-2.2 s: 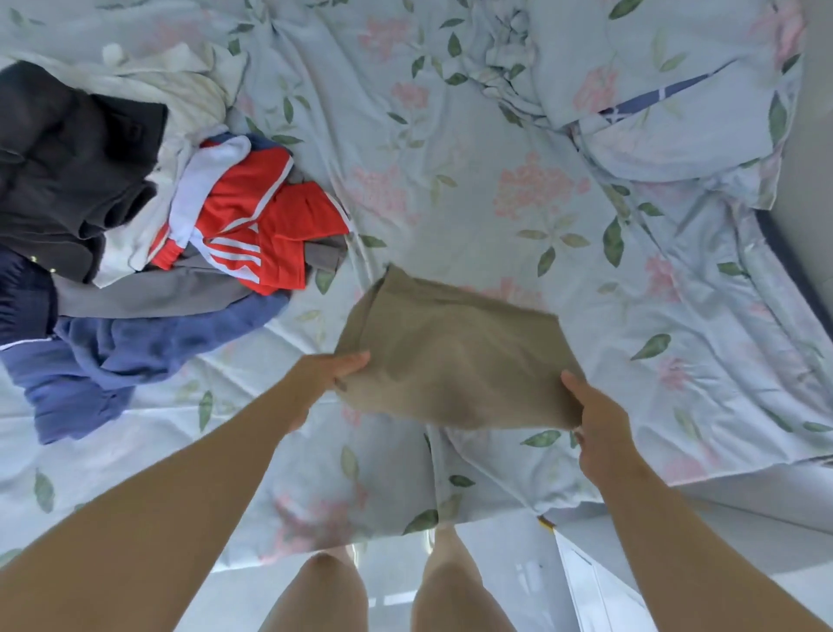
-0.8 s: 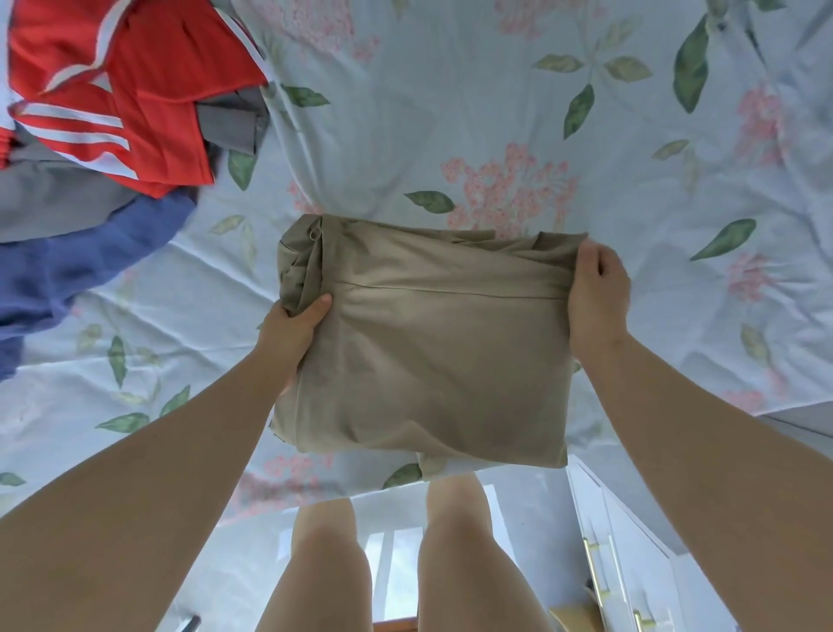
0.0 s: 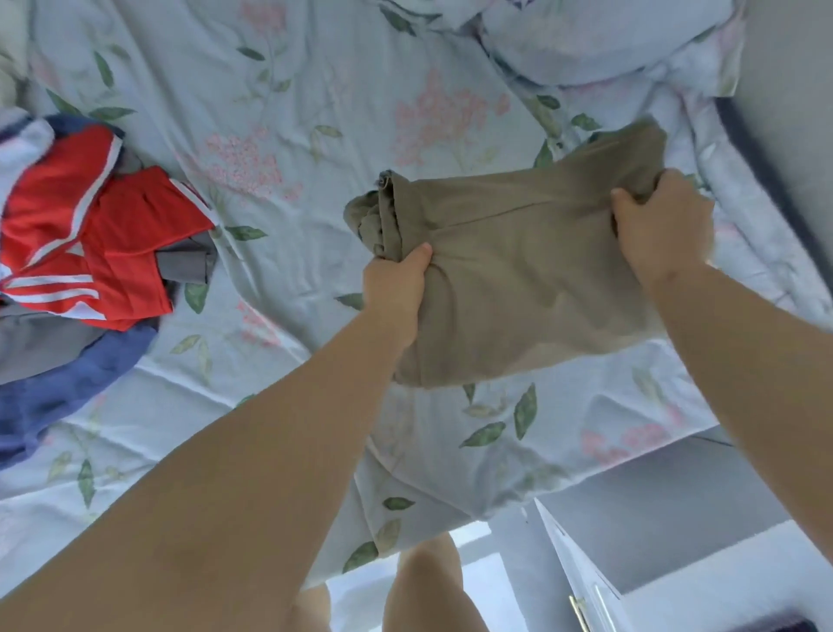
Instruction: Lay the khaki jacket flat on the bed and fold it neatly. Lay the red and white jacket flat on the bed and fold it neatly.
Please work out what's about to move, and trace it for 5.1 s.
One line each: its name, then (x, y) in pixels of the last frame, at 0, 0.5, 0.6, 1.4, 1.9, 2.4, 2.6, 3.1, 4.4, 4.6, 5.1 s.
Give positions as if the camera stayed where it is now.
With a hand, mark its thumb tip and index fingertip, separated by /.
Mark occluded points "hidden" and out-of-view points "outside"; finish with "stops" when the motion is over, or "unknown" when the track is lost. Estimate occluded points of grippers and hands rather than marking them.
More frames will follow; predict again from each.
folded khaki jacket: (518, 261) (559, 207) stops
red and white zip jacket: (91, 232) (91, 232) (91, 232) (91, 232) (77, 226) outside outside hidden outside outside outside
left hand: (430, 243)/(417, 252) (392, 222)/(388, 194) (343, 229)/(344, 203) outside outside outside unknown
right hand: (623, 184)/(643, 190) (521, 217)/(536, 195) (458, 227)/(472, 202) (45, 340)/(56, 316) (20, 274)/(41, 269) outside unknown

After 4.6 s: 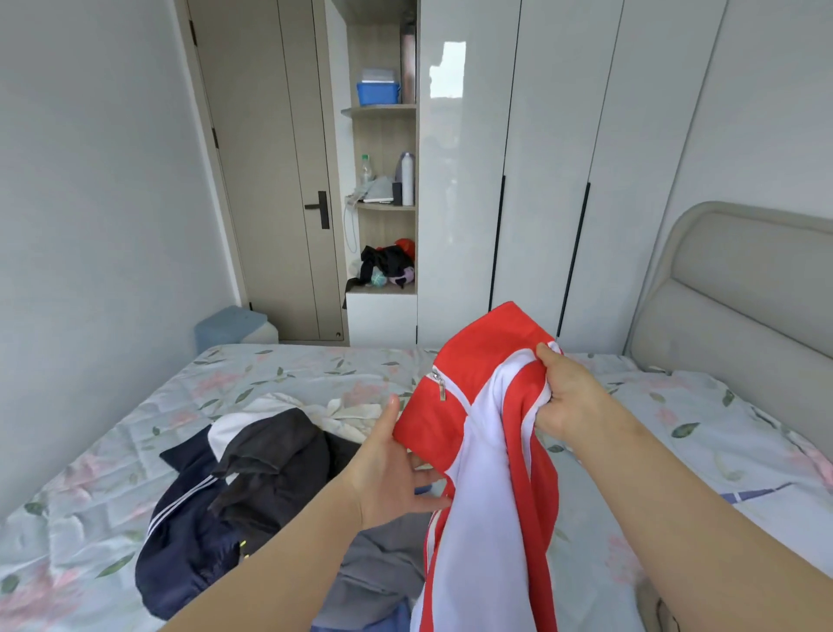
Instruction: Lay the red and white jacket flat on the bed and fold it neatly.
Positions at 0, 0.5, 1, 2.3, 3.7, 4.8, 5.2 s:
red and white zip jacket: (492, 476) (471, 472) (439, 498) (499, 550) outside outside outside
left hand: (401, 393)/(453, 425) (440, 445)/(444, 417) (413, 431)/(423, 411) (392, 388)/(390, 419) (425, 498)/(428, 500) outside/(345, 615) (337, 604)/(337, 603)
right hand: (524, 344)/(510, 350) (533, 322)/(518, 329) (546, 352)/(538, 362) (655, 392)/(641, 416) (576, 491)/(574, 494) outside/(442, 618) outside/(443, 621)

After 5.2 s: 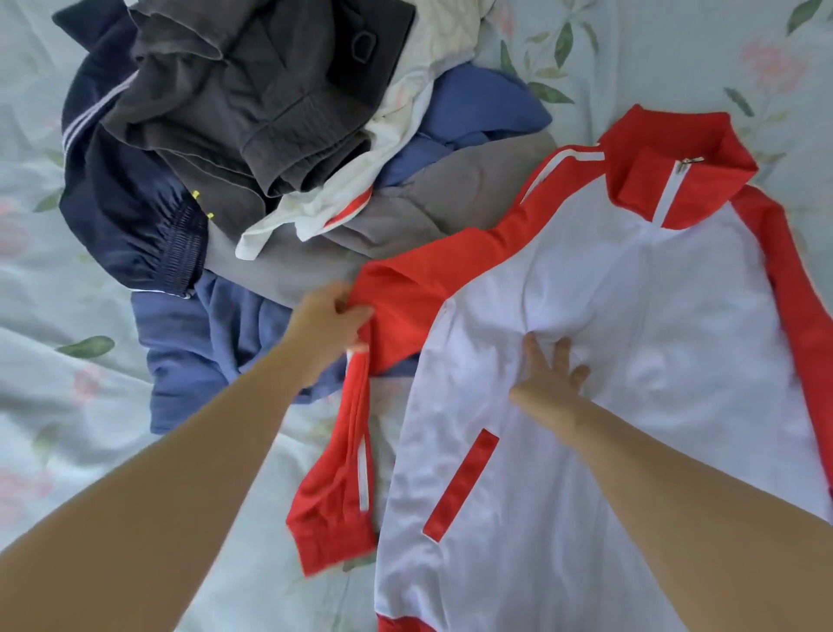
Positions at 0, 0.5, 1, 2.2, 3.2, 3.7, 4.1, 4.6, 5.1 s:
red and white zip jacket: (618, 391) (617, 394) (614, 396) (549, 374) (617, 417) (617, 417) (617, 444) (636, 436) (687, 428)
left hand: (364, 306)/(365, 304) (385, 303)/(356, 276) (273, 229)/(237, 207) (189, 243)/(162, 215) (376, 298)/(387, 239) (660, 412)/(679, 358) (707, 424)/(702, 368) (718, 424)/(720, 361) outside/(829, 297)
right hand: (523, 387)/(529, 331) (529, 393)/(527, 334) (527, 395)/(526, 334) (327, 254)/(319, 201) (479, 307)/(491, 270) outside outside outside outside

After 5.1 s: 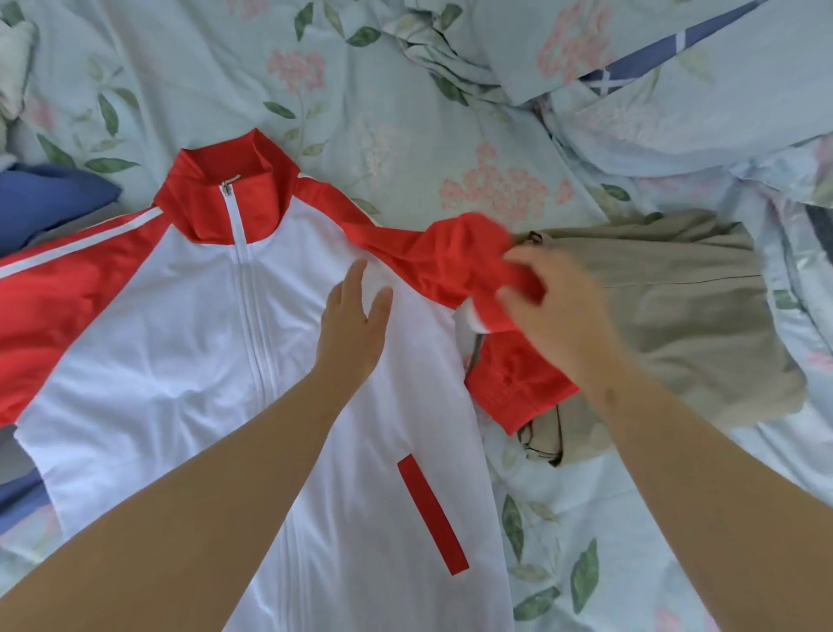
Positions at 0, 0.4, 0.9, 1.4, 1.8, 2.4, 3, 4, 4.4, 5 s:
red and white zip jacket: (267, 430) (271, 430) (293, 430) (277, 408) (278, 403) (289, 401) (285, 393) (270, 445) (240, 458) (278, 456)
left hand: (384, 286)/(360, 254) (451, 293)/(427, 234) (440, 268)/(429, 234) (449, 315)/(440, 268) (446, 309)/(454, 306) (370, 237)/(373, 237) (435, 277)/(427, 229) (281, 337)/(274, 300) (183, 334)/(197, 324) (143, 317)/(151, 336)
right hand: (505, 285)/(503, 264) (516, 353)/(520, 343) (697, 261)/(762, 221) (557, 253)/(553, 248) (549, 223)/(550, 214) (568, 236)/(560, 243) (574, 241)/(567, 241) (373, 296)/(365, 299) (315, 259)/(331, 228) (323, 334)/(312, 301)

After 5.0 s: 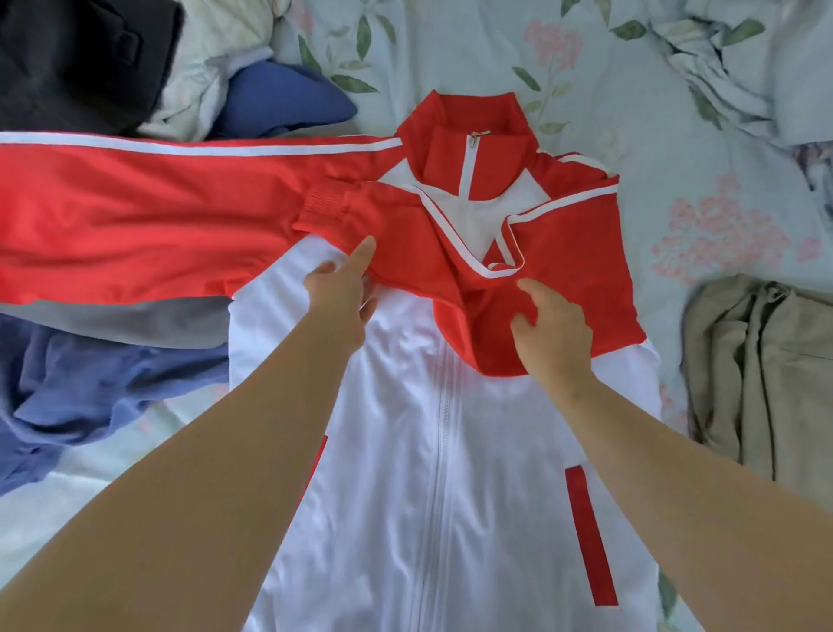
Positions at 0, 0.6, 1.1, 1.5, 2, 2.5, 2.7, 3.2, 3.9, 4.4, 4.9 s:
red and white zip jacket: (449, 417) (435, 417) (429, 405) (438, 407) (408, 365) (308, 363) (274, 369) (433, 385) (442, 397) (436, 393) (437, 387)
left hand: (375, 237)/(350, 258) (241, 202)/(259, 197) (222, 223)/(196, 187) (356, 311)/(373, 279) (76, 311)/(91, 299) outside outside (340, 269)/(329, 271) (412, 261)/(403, 254) (428, 258)/(426, 237) (484, 325)/(483, 292)
right hand: (526, 313)/(519, 277) (459, 300)/(478, 248) (419, 312)/(427, 274) (431, 307)/(445, 264) (252, 337)/(242, 276) (246, 345)/(252, 283) (240, 343)/(251, 282) (436, 217)/(446, 203) (455, 324)/(478, 259) (572, 260)/(565, 262) (705, 278)/(702, 275)

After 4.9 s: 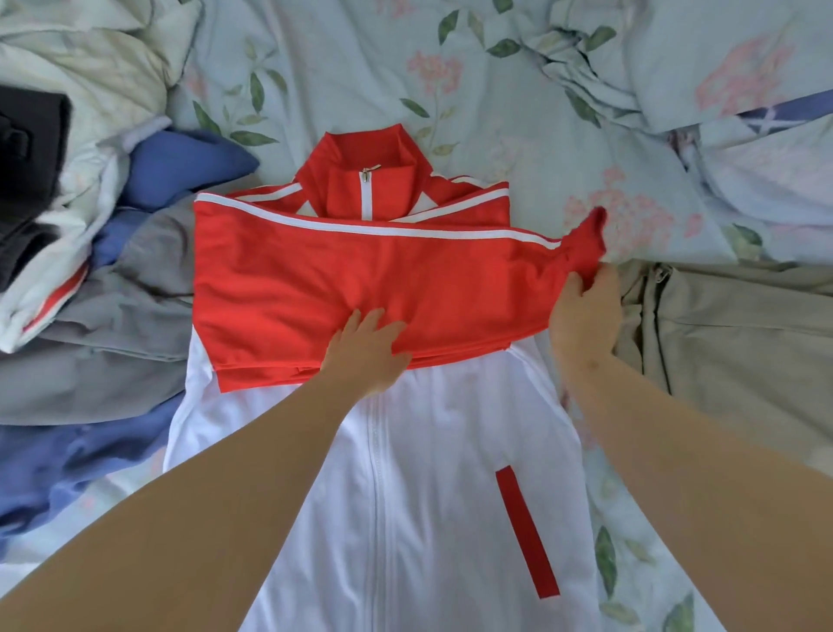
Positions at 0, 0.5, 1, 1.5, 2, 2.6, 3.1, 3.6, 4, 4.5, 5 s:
red and white zip jacket: (380, 410) (378, 413) (381, 396) (381, 396) (381, 397) (374, 360) (385, 301) (359, 273) (362, 261) (384, 443) (392, 477)
left hand: (404, 347)/(402, 314) (386, 362)/(386, 324) outside/(394, 575) outside outside (261, 532)/(296, 506) (222, 223)/(233, 198) (344, 406)/(344, 329) (310, 368)/(333, 341) (347, 553)/(350, 537) (332, 363)/(313, 308)
right hand: (584, 273)/(587, 269) (445, 376)/(444, 325) outside/(438, 558) outside outside (490, 566)/(476, 542) (469, 216)/(469, 197) (410, 408)/(401, 328) (429, 348)/(412, 330) (444, 554)/(443, 544) (442, 367)/(462, 307)

